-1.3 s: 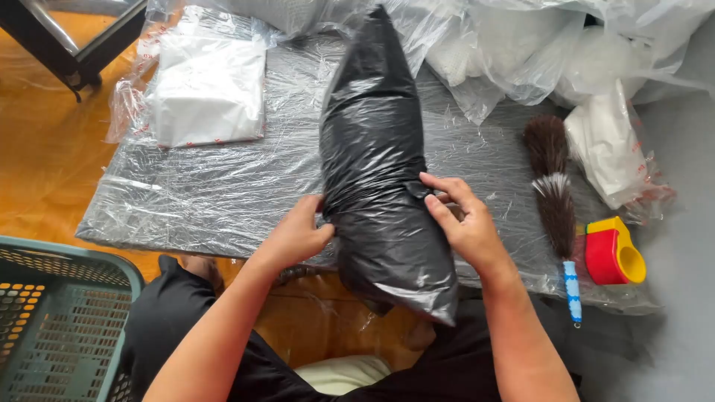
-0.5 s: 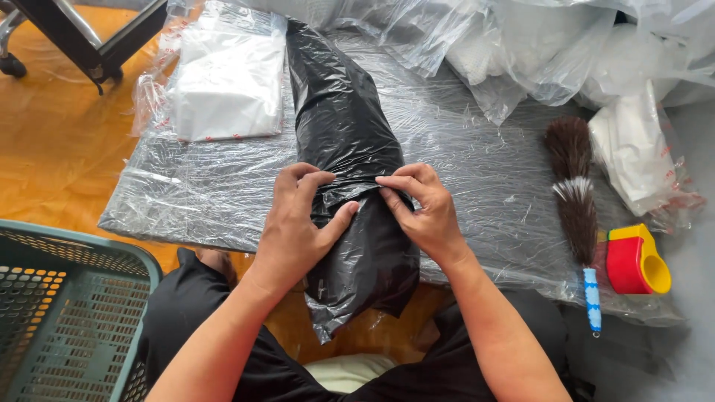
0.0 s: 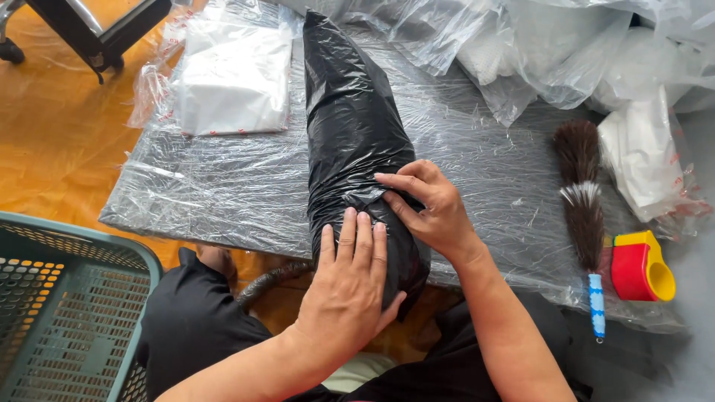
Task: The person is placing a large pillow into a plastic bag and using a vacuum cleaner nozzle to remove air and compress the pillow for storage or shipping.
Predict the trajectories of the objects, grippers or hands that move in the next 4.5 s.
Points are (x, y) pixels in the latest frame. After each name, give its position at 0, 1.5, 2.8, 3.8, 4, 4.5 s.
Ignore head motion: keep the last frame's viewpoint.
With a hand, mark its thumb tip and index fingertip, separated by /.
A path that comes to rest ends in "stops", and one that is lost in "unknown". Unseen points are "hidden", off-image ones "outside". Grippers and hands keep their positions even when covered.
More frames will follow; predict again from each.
pillow in black plastic bag: (360, 168) (372, 169) (372, 162) (359, 155) stops
left hand: (404, 292)/(378, 225) (361, 225)/(337, 187) (389, 220)/(396, 206) (384, 219)/(345, 160) (374, 214)/(334, 160) (380, 214)/(338, 173)
right hand: (388, 199)/(380, 178) (424, 199)/(429, 181) (405, 218)/(405, 205) (405, 201)/(413, 173) (392, 203)/(405, 172) (394, 193)/(412, 159)

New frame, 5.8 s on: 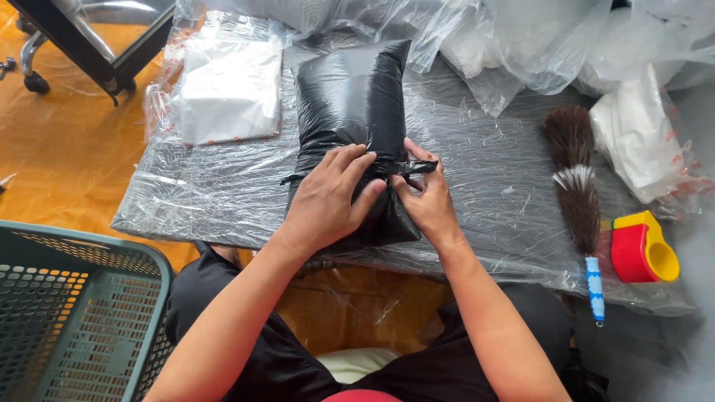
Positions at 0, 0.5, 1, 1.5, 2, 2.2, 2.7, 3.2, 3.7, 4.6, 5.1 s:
pillow in black plastic bag: (352, 143) (354, 144) (355, 144) (354, 144) (355, 142) (352, 140) (353, 141) (357, 149) (385, 135) (383, 133) (379, 139)
left hand: (380, 185)/(372, 155) (373, 183)/(370, 163) (377, 177)/(371, 163) (388, 161)/(389, 162) (388, 160)/(387, 163) (396, 164)/(387, 162) (390, 172)/(390, 166) (328, 180)/(310, 168) (362, 183)/(349, 159) (367, 187)/(353, 183) (381, 229)/(358, 173)
right hand: (389, 176)/(405, 142) (417, 157)/(403, 151) (392, 176)/(400, 156) (405, 182)/(401, 174) (404, 167)/(405, 164) (405, 162)/(408, 163) (391, 184)/(398, 168) (377, 203)/(413, 167) (410, 190)/(448, 175) (408, 189)/(449, 176) (410, 185)/(448, 154)

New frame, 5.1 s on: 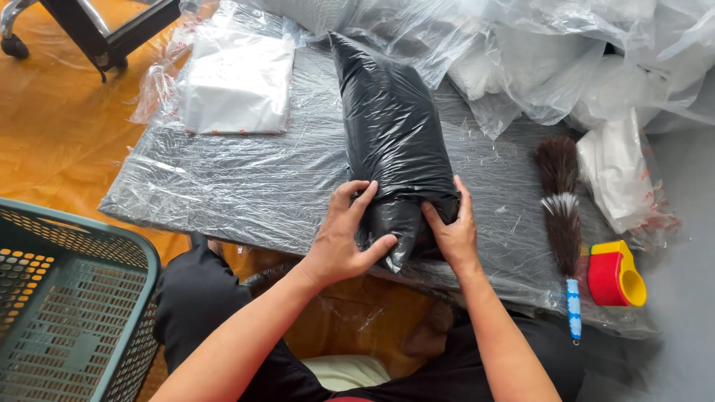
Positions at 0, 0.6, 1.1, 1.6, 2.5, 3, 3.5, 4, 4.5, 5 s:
pillow in black plastic bag: (397, 151) (399, 146) (397, 146) (394, 142) (393, 145) (367, 146) (365, 144) (373, 148) (369, 147) (360, 144)
left hand: (393, 241)/(377, 183) (374, 201)/(376, 176) (363, 196)/(369, 175) (361, 180)/(361, 174) (387, 197)/(357, 176) (323, 186)/(318, 167) (321, 189)/(316, 170) (324, 171)/(313, 154) (391, 181)/(390, 169) (375, 152)/(373, 158)
right hand: (420, 200)/(457, 173) (414, 200)/(449, 177) (413, 199)/(443, 181) (411, 186)/(437, 176) (413, 188)/(435, 180) (414, 202)/(414, 164) (402, 198)/(413, 163) (413, 184)/(416, 171) (404, 180)/(410, 175) (414, 173)/(411, 159)

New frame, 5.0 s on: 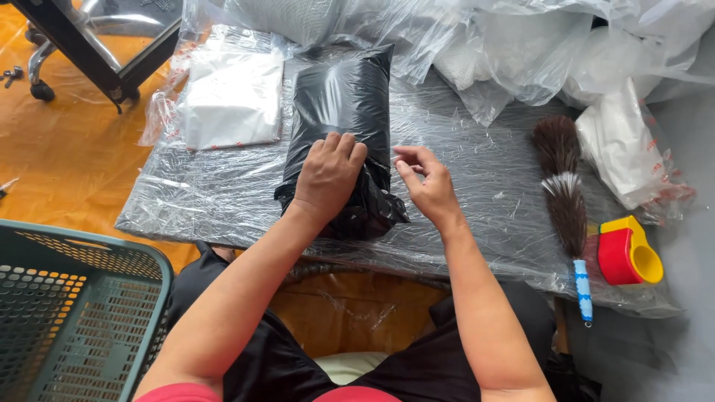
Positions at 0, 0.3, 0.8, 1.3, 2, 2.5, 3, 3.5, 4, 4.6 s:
pillow in black plastic bag: (341, 143) (335, 139) (340, 136) (350, 145) (359, 145) (358, 143) (356, 142) (353, 139) (340, 149) (344, 171)
left hand: (356, 149)/(355, 155) (334, 145)/(336, 151) (333, 146)/(333, 150) (321, 173)/(324, 178) (337, 185)/(330, 175) (352, 167)/(351, 154) (347, 150)/(351, 153) (353, 170)/(342, 148) (301, 177)/(287, 163) (315, 222)/(304, 200)
right hand: (398, 165)/(395, 152) (374, 178)/(382, 159) (388, 158)/(391, 161) (388, 171)/(377, 164) (388, 164)/(390, 159) (384, 160)/(386, 162) (374, 177)/(381, 161) (368, 169)/(374, 162) (386, 166)/(389, 144) (383, 183)/(384, 170)

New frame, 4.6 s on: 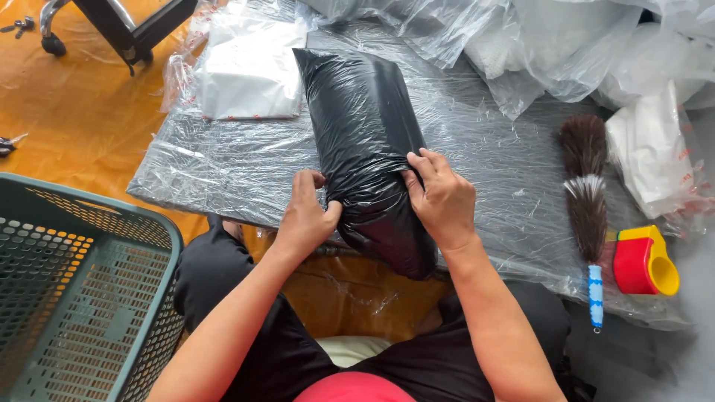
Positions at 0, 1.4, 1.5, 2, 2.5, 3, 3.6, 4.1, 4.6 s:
pillow in black plastic bag: (366, 156) (366, 146) (366, 146) (363, 146) (360, 146) (361, 143) (360, 141) (356, 137) (359, 133)
left hand: (331, 205)/(322, 182) (383, 179)/(380, 160) (382, 179)/(379, 161) (402, 177)/(394, 161) (393, 178)/(388, 162) (329, 188)/(319, 157) (320, 194)/(317, 178) (297, 185)/(299, 170) (320, 203)/(312, 184)
right hand: (406, 172)/(408, 159) (428, 176)/(423, 150) (424, 182)/(421, 156) (417, 160)/(419, 163) (416, 179)/(418, 169) (422, 175)/(418, 164) (421, 173)/(425, 170) (429, 175)/(411, 158) (415, 184)/(420, 171)

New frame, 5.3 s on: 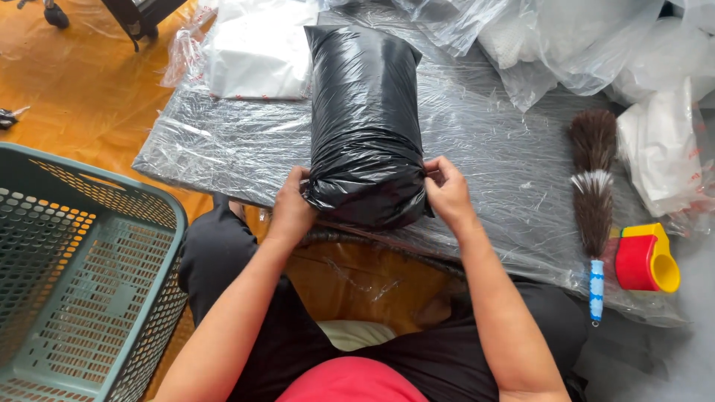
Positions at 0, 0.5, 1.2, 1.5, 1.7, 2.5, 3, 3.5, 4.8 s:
pillow in black plastic bag: (366, 127) (364, 128) (361, 135) (341, 111) (326, 118) (357, 146) (344, 161) (351, 161) (354, 154)
brown feather duster with blue handle: (594, 201) (594, 201) (594, 201) (594, 201) (594, 201) (592, 207) (421, 148) (388, 145) (432, 132)
left hand: (321, 193)/(316, 177) (284, 161)/(297, 188) (334, 139)/(333, 159) (291, 169)/(297, 146) (297, 193)/(280, 158) (328, 147)/(294, 133) (326, 149)/(299, 149) (331, 149)/(302, 147) (326, 141)/(302, 143)
right hand: (426, 182)/(420, 171) (415, 140)/(419, 151) (392, 162)/(402, 154) (382, 184)/(414, 137) (380, 200)/(407, 145) (573, 257)/(609, 260) (476, 225)/(474, 212) (454, 189)/(458, 186) (454, 209)/(448, 216)

